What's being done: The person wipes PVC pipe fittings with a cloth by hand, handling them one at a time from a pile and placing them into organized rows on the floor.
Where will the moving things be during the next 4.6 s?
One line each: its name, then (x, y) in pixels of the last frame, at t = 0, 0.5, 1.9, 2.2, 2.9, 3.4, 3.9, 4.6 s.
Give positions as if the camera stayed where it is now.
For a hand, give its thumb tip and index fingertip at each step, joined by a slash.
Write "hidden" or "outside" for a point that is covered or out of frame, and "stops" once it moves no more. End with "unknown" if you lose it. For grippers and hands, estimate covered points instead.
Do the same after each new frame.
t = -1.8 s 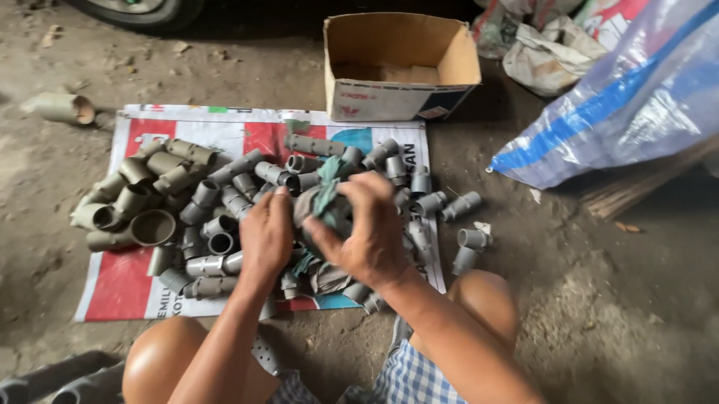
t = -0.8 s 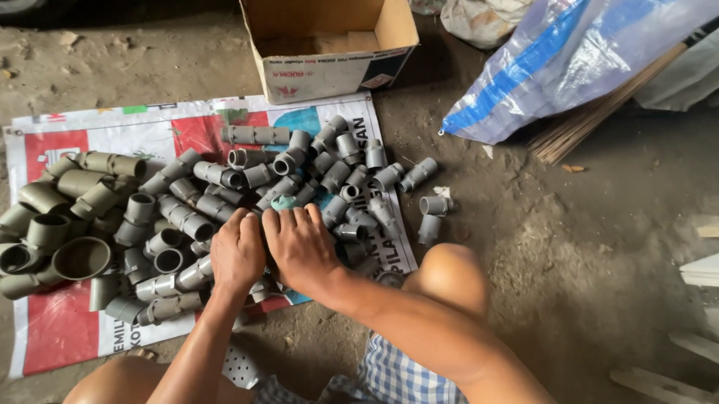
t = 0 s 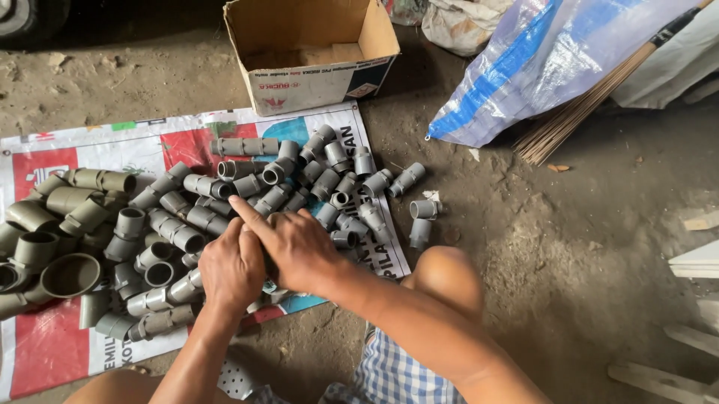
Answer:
gray PVC threaded adapter: (267, 254) hidden (250, 240) (260, 259) (275, 248) (259, 232) (230, 215) (254, 232)
teal cloth rag: (272, 295) (276, 304) (271, 287) (266, 312) (260, 227) (265, 298) (303, 230) (281, 288)
left hand: (249, 230)/(252, 240) (252, 230)/(253, 240) (220, 220)/(227, 231) (209, 232)/(241, 226) (235, 210)/(255, 226) (196, 240)/(228, 210) (167, 201)/(205, 200) (212, 218)/(230, 204)
right hand: (273, 258)/(236, 199) (273, 248)/(240, 211) (267, 257)/(237, 193) (288, 303)/(239, 269) (256, 289)/(237, 238) (237, 276)/(246, 233) (319, 201)/(324, 122) (269, 236)/(267, 173)

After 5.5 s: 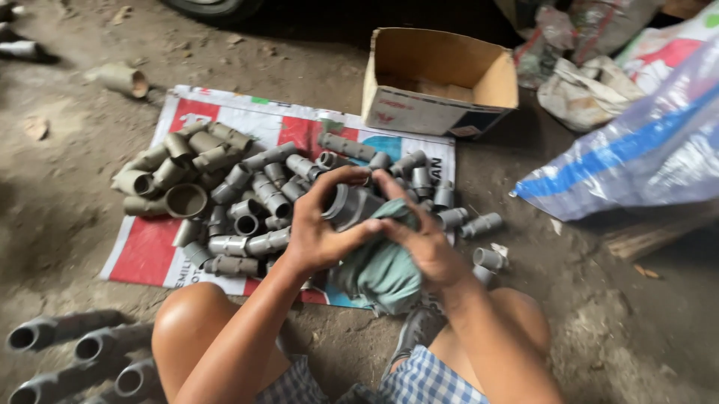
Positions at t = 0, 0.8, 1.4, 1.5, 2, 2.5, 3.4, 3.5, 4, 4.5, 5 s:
gray PVC threaded adapter: (353, 209) (336, 216) (313, 200) (320, 206) (365, 225) (361, 199) (361, 200) (360, 201) (340, 205) (350, 217) (355, 214)
teal cloth rag: (382, 265) (359, 222) (421, 219) (418, 216) (377, 192) (394, 200) (387, 217) (384, 218) (400, 232) (408, 220) (412, 208)
left hand: (381, 225)/(362, 169) (342, 176)/(348, 193) (297, 158)/(320, 177) (303, 162)/(331, 182) (352, 182)/(355, 201) (386, 214)/(371, 189) (381, 231)/(352, 185) (375, 226)/(348, 183) (364, 238)/(347, 181) (365, 245)/(352, 190) (367, 243)/(353, 194)
right hand: (378, 219)/(377, 169) (342, 246)/(376, 169) (468, 189)/(475, 143) (464, 194)/(473, 142) (350, 247)/(363, 190) (371, 225)/(370, 174) (375, 241)/(364, 217) (373, 234)/(363, 217) (422, 205)/(415, 172) (459, 204)/(450, 151) (441, 178)/(430, 163)

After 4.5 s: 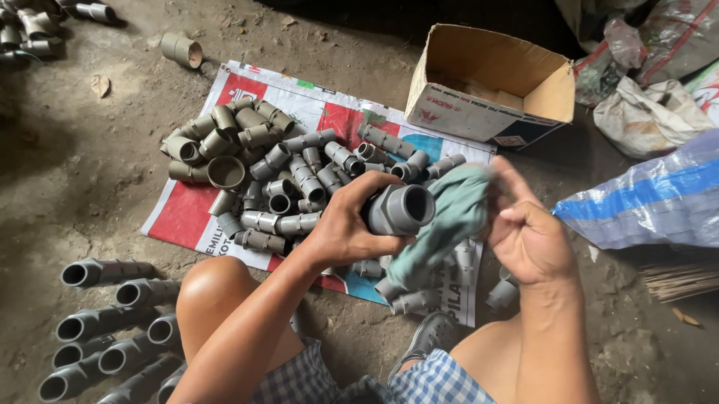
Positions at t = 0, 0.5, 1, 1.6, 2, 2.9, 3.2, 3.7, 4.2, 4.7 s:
gray PVC threaded adapter: (398, 210) (401, 208) (400, 233) (411, 232) (409, 225) (412, 220) (405, 220) (405, 218) (423, 215) (410, 224)
teal cloth rag: (447, 222) (454, 211) (430, 213) (426, 208) (420, 199) (430, 230) (408, 243) (412, 262) (434, 245) (410, 270)
left hand: (409, 240)/(404, 184) (410, 239)/(402, 188) (411, 263)/(409, 223) (415, 260)/(406, 216) (414, 247)/(403, 204) (420, 231)/(410, 194) (386, 183)/(398, 204) (395, 201)/(401, 193) (429, 233)/(422, 190) (395, 189)/(402, 213)
right hand: (504, 213)/(501, 158) (489, 184)/(478, 168) (414, 253)/(434, 182) (438, 238)/(437, 197) (428, 218)/(430, 194) (438, 214)/(422, 191) (423, 231)/(431, 200) (441, 211)/(429, 199) (455, 208)/(444, 201) (419, 230)/(433, 209)

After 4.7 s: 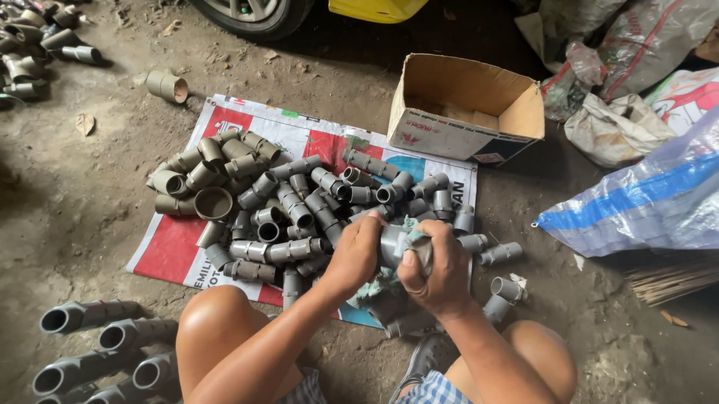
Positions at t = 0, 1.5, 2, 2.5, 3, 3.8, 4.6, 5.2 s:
teal cloth rag: (398, 292) (397, 280) (404, 288) (412, 251) (411, 267) (394, 279) (400, 288) (418, 247)
left hand: (378, 212)/(387, 235) (380, 218)/(387, 244) (405, 260)/(400, 236) (387, 221)/(396, 242) (393, 235)/(396, 222) (379, 215)/(386, 210) (402, 249)/(398, 226) (388, 218)/(388, 234)
right hand: (403, 252)/(416, 230) (408, 246)/(408, 237) (405, 231)/(394, 243) (411, 257)/(415, 240) (439, 233)/(422, 230) (428, 225)/(415, 225) (409, 229)/(394, 241) (423, 251)/(418, 234)

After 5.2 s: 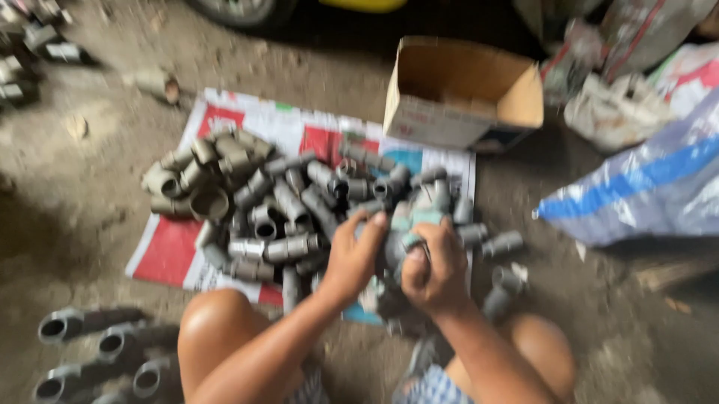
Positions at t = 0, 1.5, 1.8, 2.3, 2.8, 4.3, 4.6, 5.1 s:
gray PVC threaded adapter: (395, 249) (379, 246) (363, 225) (371, 225) (389, 247) (353, 199) (373, 215) (360, 209)
teal cloth rag: (411, 245) (408, 293) (434, 279) (421, 258) (377, 301) (380, 274) (378, 293) (388, 234)
left hand: (381, 216)/(382, 232) (378, 239)/(386, 221) (334, 194)/(351, 196) (347, 189)/(365, 205) (376, 212)/(375, 228) (318, 174)/(378, 180) (387, 207)/(377, 190) (391, 201)/(380, 191)
right hand: (417, 248)/(411, 231) (415, 232)/(382, 237) (470, 223)/(471, 212) (453, 245)/(459, 234) (383, 281)/(393, 210) (405, 231)/(410, 186) (393, 234)/(412, 180) (407, 218)/(409, 178)

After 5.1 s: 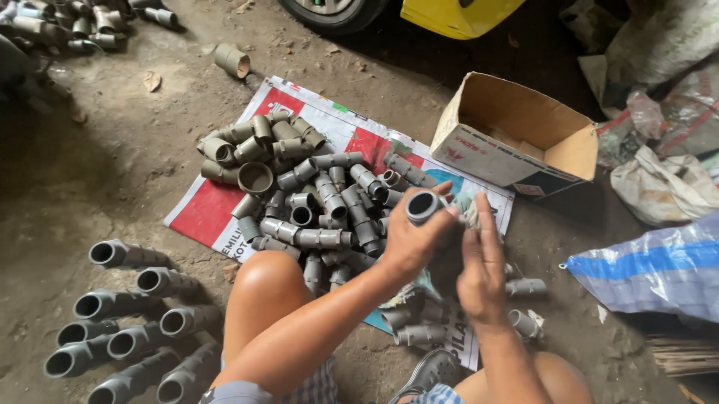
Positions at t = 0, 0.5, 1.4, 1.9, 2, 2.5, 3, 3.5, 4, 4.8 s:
gray PVC threaded adapter: (425, 211) (409, 186) (435, 211) (438, 214) (450, 213) (431, 198) (447, 258) (457, 247) (449, 233) (443, 212)
teal cloth rag: (447, 241) (428, 277) (435, 269) (438, 291) (438, 290) (477, 268) (443, 307) (490, 264) (444, 290) (422, 296)
left hand: (459, 211)/(447, 199) (398, 154)/(405, 162) (457, 211)/(449, 190) (428, 187)/(448, 189) (447, 200)/(462, 192) (456, 225)/(438, 189) (438, 268)/(447, 237) (470, 281)/(462, 228) (476, 280)/(460, 218) (450, 194)/(463, 210)
right hand: (472, 230)/(481, 194) (488, 236)/(498, 202) (473, 222)/(479, 186) (429, 253)/(478, 193) (446, 237)/(491, 190) (540, 230)/(562, 193) (450, 270)/(457, 211) (523, 236)/(512, 211) (498, 252)/(482, 228) (444, 249)/(474, 201)

